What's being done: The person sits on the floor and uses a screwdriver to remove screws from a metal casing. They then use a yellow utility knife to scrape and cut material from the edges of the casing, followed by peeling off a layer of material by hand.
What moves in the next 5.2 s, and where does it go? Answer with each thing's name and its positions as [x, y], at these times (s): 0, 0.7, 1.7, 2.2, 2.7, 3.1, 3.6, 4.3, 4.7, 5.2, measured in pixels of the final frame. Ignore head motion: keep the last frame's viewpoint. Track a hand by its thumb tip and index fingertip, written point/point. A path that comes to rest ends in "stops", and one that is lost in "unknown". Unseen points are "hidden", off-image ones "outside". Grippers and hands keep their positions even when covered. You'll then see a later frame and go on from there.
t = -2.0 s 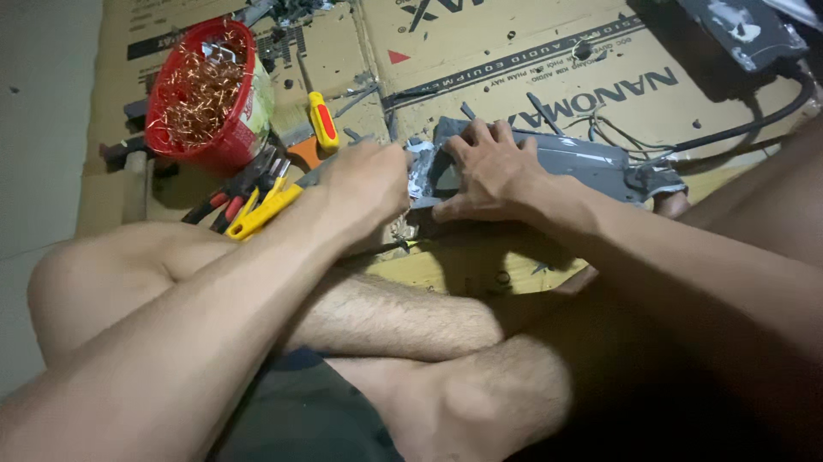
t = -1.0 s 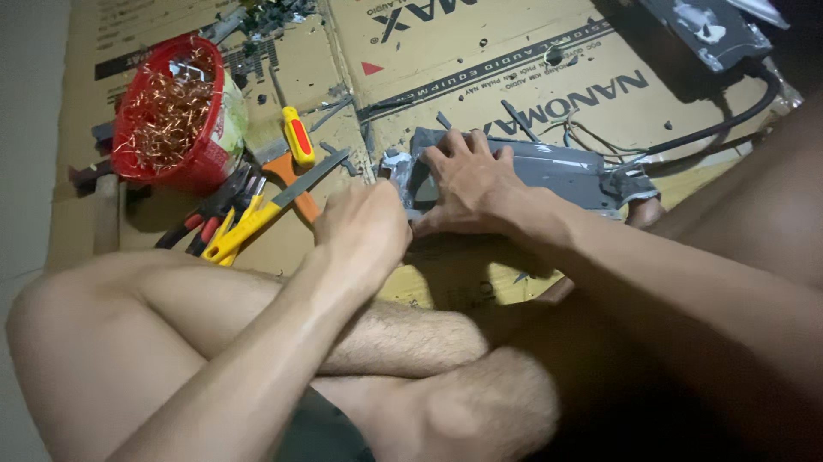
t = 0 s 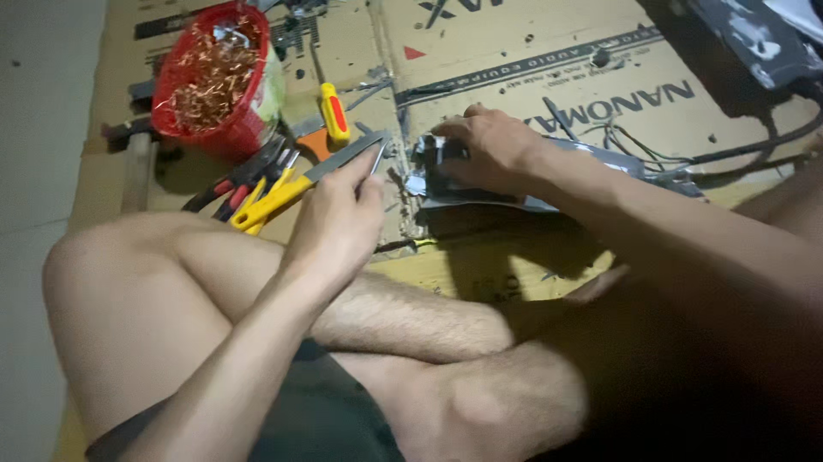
left hand: [369, 177]/[376, 152] [389, 185]/[389, 163] [433, 191]/[434, 190] [455, 191]/[435, 192] [442, 228]/[428, 230] [432, 208]/[426, 213] [437, 168]/[433, 176] [432, 210]/[429, 215] [423, 209]/[421, 213] [406, 219]/[412, 223]
right hand: [442, 168]/[441, 139] [443, 173]/[450, 165] [458, 188]/[469, 153] [449, 193]/[462, 154] [453, 184]/[465, 152] [451, 189]/[466, 153] [452, 184]/[466, 151] [452, 190]/[467, 155] stops

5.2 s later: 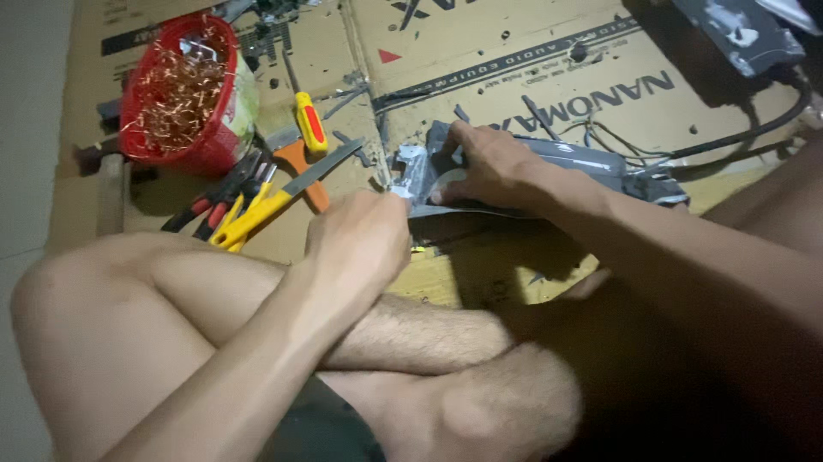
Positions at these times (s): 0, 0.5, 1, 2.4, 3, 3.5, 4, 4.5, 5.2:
left hand: [385, 230]/[392, 232] [389, 223]/[390, 227] [404, 230]/[406, 225] [396, 206]/[409, 199] [412, 182]/[419, 178] [391, 192]/[397, 195] [431, 183]/[418, 192] [384, 233]/[402, 208] [386, 236]/[402, 203]

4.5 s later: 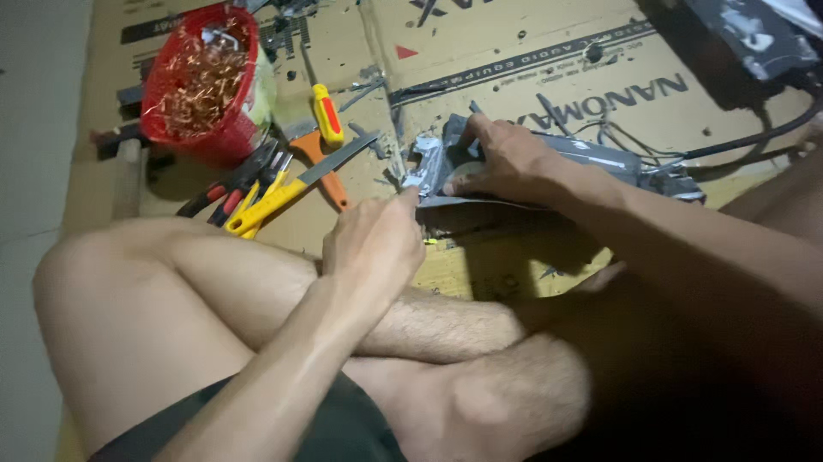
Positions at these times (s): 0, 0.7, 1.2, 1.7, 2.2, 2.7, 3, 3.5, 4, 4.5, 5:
left hand: [398, 223]/[416, 201] [400, 227]/[417, 196] [419, 236]/[422, 189] [407, 248]/[416, 212] [422, 243]/[421, 213] [412, 228]/[421, 214] [428, 219]/[425, 197] [423, 223]/[425, 201] [426, 217]/[429, 201] [414, 217]/[415, 198] [417, 218]/[416, 199]

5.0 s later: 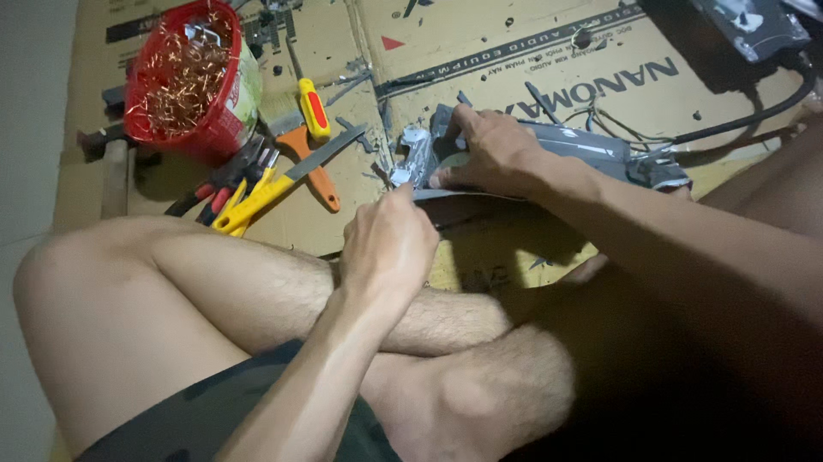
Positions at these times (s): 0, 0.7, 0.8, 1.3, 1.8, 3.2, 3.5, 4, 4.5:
left hand: [402, 211]/[403, 192] [409, 209]/[410, 188] [409, 210]/[411, 191] [412, 212]/[410, 191] [408, 222]/[408, 195] [396, 206]/[397, 190] [405, 197]/[416, 178] [396, 202]/[398, 175] [400, 201]/[404, 178]

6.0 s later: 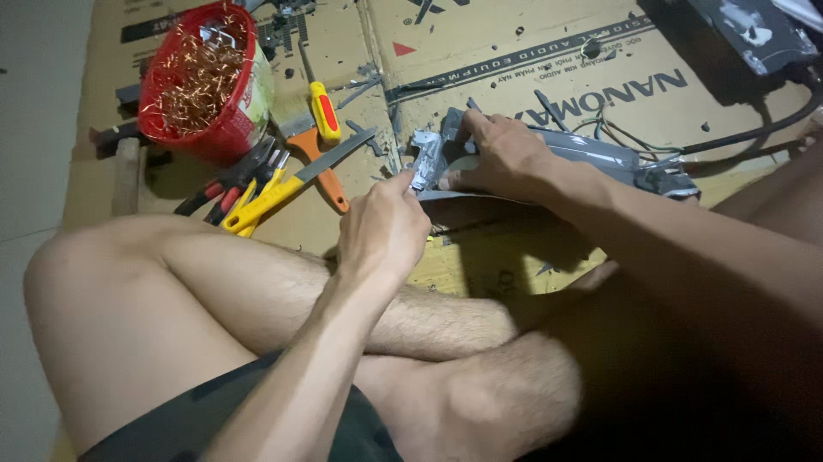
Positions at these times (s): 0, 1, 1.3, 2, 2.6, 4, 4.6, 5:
thin metal screwdriver: hidden hidden hidden [397, 167] [400, 162] [414, 151] stops
left hand: [405, 198]/[410, 182] [408, 197]/[421, 175] [411, 206]/[423, 187] [384, 184]/[400, 175] [396, 166]/[412, 176] [401, 166]/[411, 167] [420, 164]/[420, 162] [403, 169]/[419, 170]

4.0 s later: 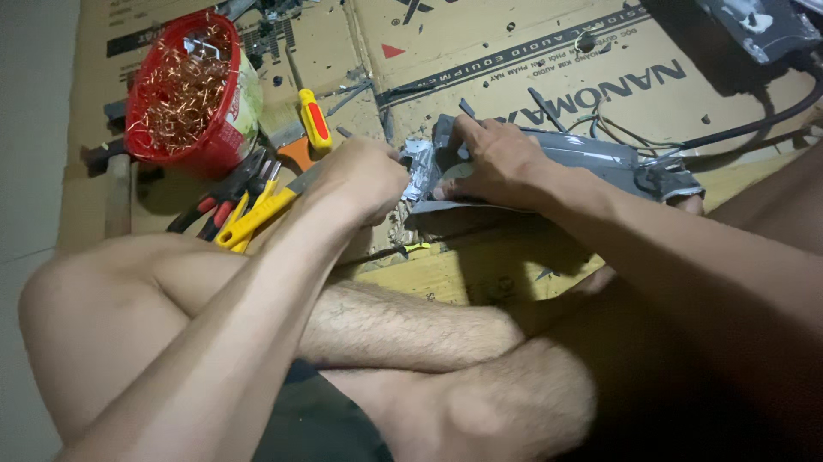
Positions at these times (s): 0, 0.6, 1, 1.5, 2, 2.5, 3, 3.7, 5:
thin metal screwdriver: [405, 159] [404, 161] [403, 162] [403, 164] [396, 112] [384, 107] [387, 128] hidden [408, 162]
yellow-handled knife: [289, 193] [289, 193] [289, 193] [289, 193] [278, 204] [267, 214] [258, 224] [295, 194] [295, 194]
left hand: [393, 176]/[403, 175] [412, 172]/[412, 169] [394, 179]/[411, 177] [392, 173]/[404, 168] [400, 156]/[390, 152] [380, 142]/[379, 148] [390, 151]/[380, 156] [385, 208]/[402, 195] [404, 195]/[412, 178]

